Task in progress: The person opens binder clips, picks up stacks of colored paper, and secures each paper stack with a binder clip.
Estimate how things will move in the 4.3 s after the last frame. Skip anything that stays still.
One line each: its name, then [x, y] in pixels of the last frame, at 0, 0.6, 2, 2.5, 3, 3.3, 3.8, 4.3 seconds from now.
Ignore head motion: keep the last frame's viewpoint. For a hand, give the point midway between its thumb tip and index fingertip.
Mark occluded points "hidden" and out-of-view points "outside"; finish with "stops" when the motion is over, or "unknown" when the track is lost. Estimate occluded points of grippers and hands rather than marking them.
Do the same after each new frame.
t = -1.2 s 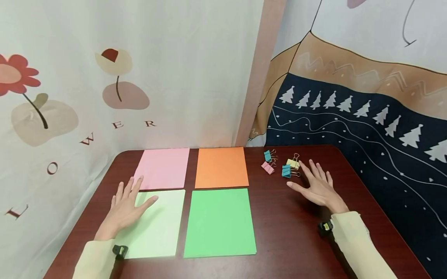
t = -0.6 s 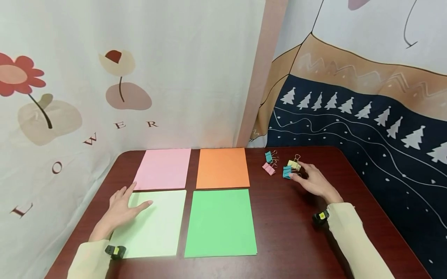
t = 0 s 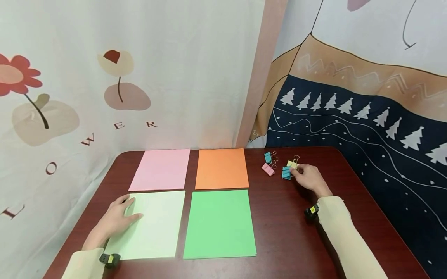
pale green paper stack: [150, 224] [150, 224] [150, 224] [150, 224] [153, 224] [153, 225] [147, 216] [151, 205]
left hand: [130, 206] [126, 208] [123, 215] [125, 216] [127, 215] [128, 207] [124, 198] [131, 190]

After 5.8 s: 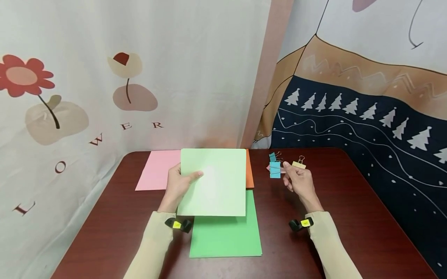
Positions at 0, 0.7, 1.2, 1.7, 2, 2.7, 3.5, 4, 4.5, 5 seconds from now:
pale green paper stack: [213, 182] [218, 183] [222, 184] [224, 185] [225, 186] [218, 190] [194, 195] [179, 200] [165, 210] [150, 219]
large blue binder clip: [275, 170] [265, 172] [260, 175] [257, 177] [256, 178] [249, 186] [226, 190] [210, 196] [195, 204] [181, 212]
left hand: [192, 169] [197, 171] [200, 172] [202, 173] [204, 173] [194, 174] [171, 180] [155, 186] [139, 194] [123, 204]
right hand: [279, 171] [267, 169] [262, 170] [258, 175] [258, 178] [251, 186] [229, 191] [212, 198] [197, 205] [182, 212]

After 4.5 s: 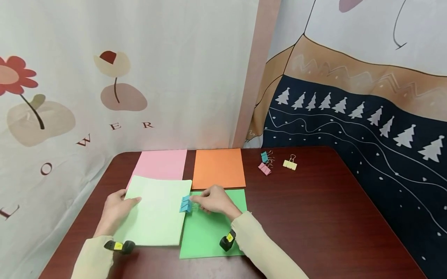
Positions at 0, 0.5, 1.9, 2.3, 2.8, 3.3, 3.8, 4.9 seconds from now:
pale green paper stack: [155, 211] [140, 220] [136, 224] stops
large blue binder clip: [186, 205] [171, 213] [166, 217] stops
left hand: [128, 195] [112, 206] [104, 204] [112, 188] [126, 175] [137, 170] [146, 167] [143, 169]
right hand: [188, 205] [172, 213] [168, 216] [174, 205] [193, 195] [214, 184] [235, 172] [262, 164]

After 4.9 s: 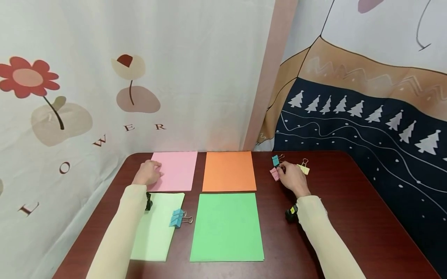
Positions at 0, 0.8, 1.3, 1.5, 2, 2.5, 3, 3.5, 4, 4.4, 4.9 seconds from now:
pink paper stack: [171, 171] [171, 170] [172, 169] [171, 169] [171, 169] [172, 169] [171, 167] [166, 164] [169, 165] [178, 164] [188, 167]
pink binder clip: [275, 174] [275, 173] [273, 174] [274, 175] [275, 177] [275, 177] [274, 175] [273, 174] [271, 172] [269, 171] [264, 170]
left hand: [155, 169] [149, 172] [148, 171] [149, 170] [149, 172] [149, 168] [149, 165] [145, 164] [148, 165] [158, 166] [170, 169]
right hand: [273, 167] [273, 168] [274, 170] [274, 175] [273, 176] [273, 174] [274, 174] [272, 173] [270, 170] [268, 169] [264, 168]

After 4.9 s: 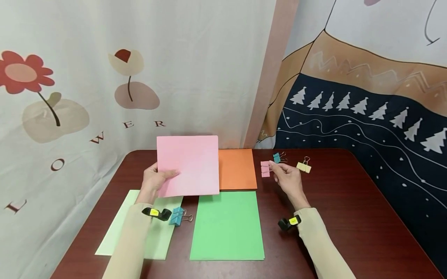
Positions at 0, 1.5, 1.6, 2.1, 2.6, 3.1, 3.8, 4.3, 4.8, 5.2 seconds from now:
pink paper stack: [188, 166] [213, 178] [213, 178] [216, 179] [220, 179] [215, 178] [201, 171] [190, 165] [179, 163] [171, 162]
pink binder clip: [265, 169] [250, 174] [250, 174] [247, 176] [248, 177] [243, 178] [229, 170] [217, 165] [205, 161] [195, 161]
left hand: [169, 167] [193, 178] [194, 178] [196, 179] [199, 179] [193, 178] [176, 168] [167, 163] [155, 160] [145, 162]
right hand: [265, 166] [249, 171] [249, 171] [246, 172] [246, 174] [241, 178] [229, 170] [216, 163] [204, 162] [196, 163]

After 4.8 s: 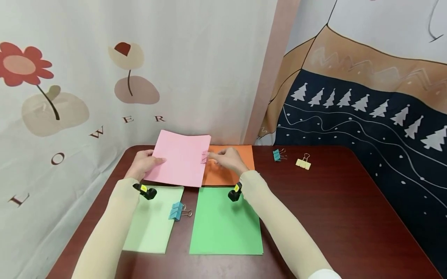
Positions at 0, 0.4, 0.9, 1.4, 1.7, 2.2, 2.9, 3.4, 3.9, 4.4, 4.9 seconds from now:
pink paper stack: [179, 159] [171, 158] [166, 160] [164, 164] stops
pink binder clip: [205, 157] [195, 157] [190, 159] stops
left hand: [155, 156] [145, 157] [140, 159] [138, 164] [138, 167] [142, 155] [163, 158] [186, 172] [196, 187] [201, 197] [204, 201]
right hand: [204, 158] [196, 159] [189, 159] [186, 161] [186, 161] [196, 149] [229, 144] [257, 147] [277, 150] [294, 152] [297, 157]

